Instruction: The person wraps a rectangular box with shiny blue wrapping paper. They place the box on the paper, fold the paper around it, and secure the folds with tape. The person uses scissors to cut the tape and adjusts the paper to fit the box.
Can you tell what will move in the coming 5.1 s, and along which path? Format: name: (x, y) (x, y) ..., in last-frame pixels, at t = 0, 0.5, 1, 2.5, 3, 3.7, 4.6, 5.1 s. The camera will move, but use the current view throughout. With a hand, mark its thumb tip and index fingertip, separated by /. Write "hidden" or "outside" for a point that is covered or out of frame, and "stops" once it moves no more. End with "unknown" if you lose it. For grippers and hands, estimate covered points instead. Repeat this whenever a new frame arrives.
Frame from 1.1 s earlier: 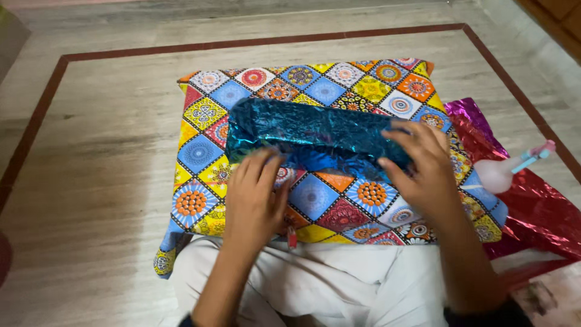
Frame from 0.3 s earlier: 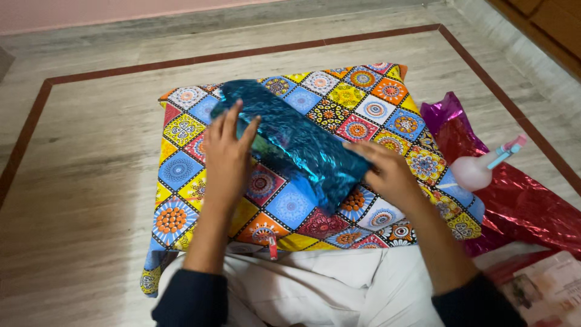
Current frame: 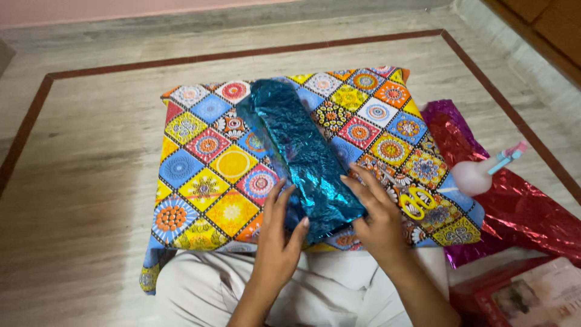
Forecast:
box wrapped in shiny blue paper: (301, 159) (301, 157) (305, 149) (305, 133) (305, 137) (308, 136) (310, 129) (312, 128)
left hand: (302, 222)/(290, 190) (294, 224)/(290, 208) (294, 205)/(291, 189) (300, 194)/(315, 170) (307, 191)/(311, 180) (314, 183)/(295, 169) (288, 194)/(290, 178) (307, 183)/(296, 184)
right hand: (358, 209)/(344, 177) (361, 217)/(356, 177) (342, 211)/(353, 191) (345, 181)/(334, 179) (340, 183)/(334, 179) (348, 186)/(335, 180) (345, 191)/(328, 182) (344, 202)/(328, 181)

